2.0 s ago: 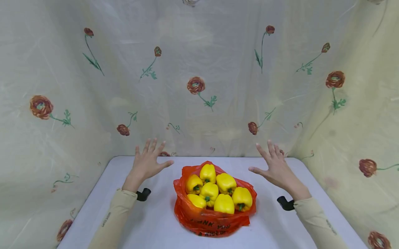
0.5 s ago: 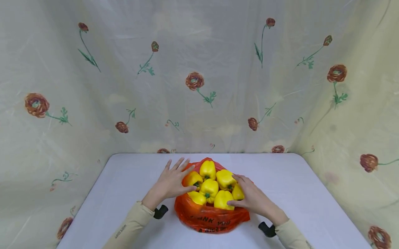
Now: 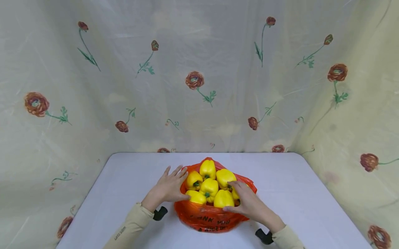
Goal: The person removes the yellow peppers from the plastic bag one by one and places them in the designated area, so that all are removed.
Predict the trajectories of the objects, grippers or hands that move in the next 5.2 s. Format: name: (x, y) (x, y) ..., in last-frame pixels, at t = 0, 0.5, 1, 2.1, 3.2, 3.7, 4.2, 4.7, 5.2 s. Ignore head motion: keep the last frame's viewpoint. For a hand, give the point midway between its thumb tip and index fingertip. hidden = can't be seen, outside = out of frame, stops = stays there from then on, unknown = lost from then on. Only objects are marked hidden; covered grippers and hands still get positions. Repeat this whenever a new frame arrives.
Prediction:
left hand: (195, 180) (194, 185) (193, 192) (188, 193) unknown
right hand: (228, 190) (238, 186) (241, 188) (239, 189) (241, 189) (240, 189) (240, 189) (239, 188) (234, 190)

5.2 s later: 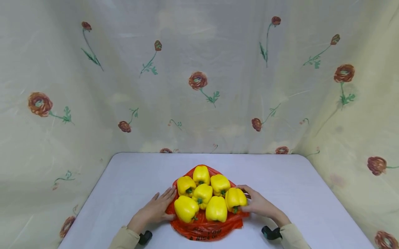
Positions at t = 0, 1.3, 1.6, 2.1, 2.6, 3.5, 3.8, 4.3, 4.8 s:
yellow bell pepper: (236, 200) (243, 193) (243, 190) (247, 184) (259, 169) (260, 172) (258, 175) (257, 175) (254, 175)
right hand: (237, 192) (244, 186) (244, 183) (248, 177) (259, 163) (261, 165) (258, 168) stops

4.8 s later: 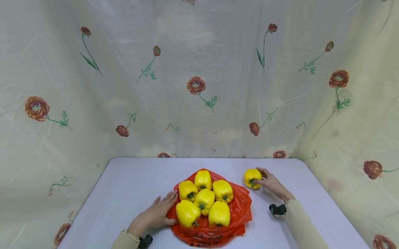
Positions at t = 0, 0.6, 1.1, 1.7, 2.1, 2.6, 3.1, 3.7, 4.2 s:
right hand: (255, 171) (256, 171) (261, 169) (262, 164) (255, 164) (241, 173) (231, 187) (225, 199) (224, 203)

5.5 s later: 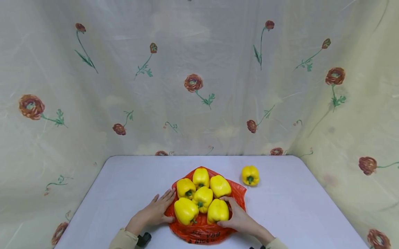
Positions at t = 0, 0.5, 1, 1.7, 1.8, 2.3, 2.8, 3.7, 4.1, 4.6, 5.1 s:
yellow bell pepper: (218, 211) (218, 211) (218, 208) (220, 197) (220, 196) (222, 196) (228, 194) (257, 180) (265, 177) (267, 177) (269, 179)
right hand: (221, 203) (221, 203) (221, 200) (222, 188) (223, 187) (224, 187) (230, 185) (259, 173) (266, 170) (267, 170) (271, 171)

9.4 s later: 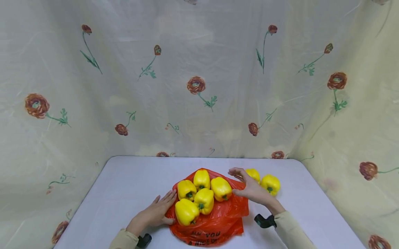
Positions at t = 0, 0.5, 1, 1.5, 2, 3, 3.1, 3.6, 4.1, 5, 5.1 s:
yellow bell pepper: (221, 189) (221, 189) (221, 189) (221, 189) (221, 189) (223, 191) (222, 191) (223, 192) (224, 191) (228, 190) (230, 190)
right hand: (232, 177) (225, 177) (224, 173) (222, 176) (221, 176) (224, 182) (224, 183) (223, 184) (225, 183) (229, 182) (231, 182)

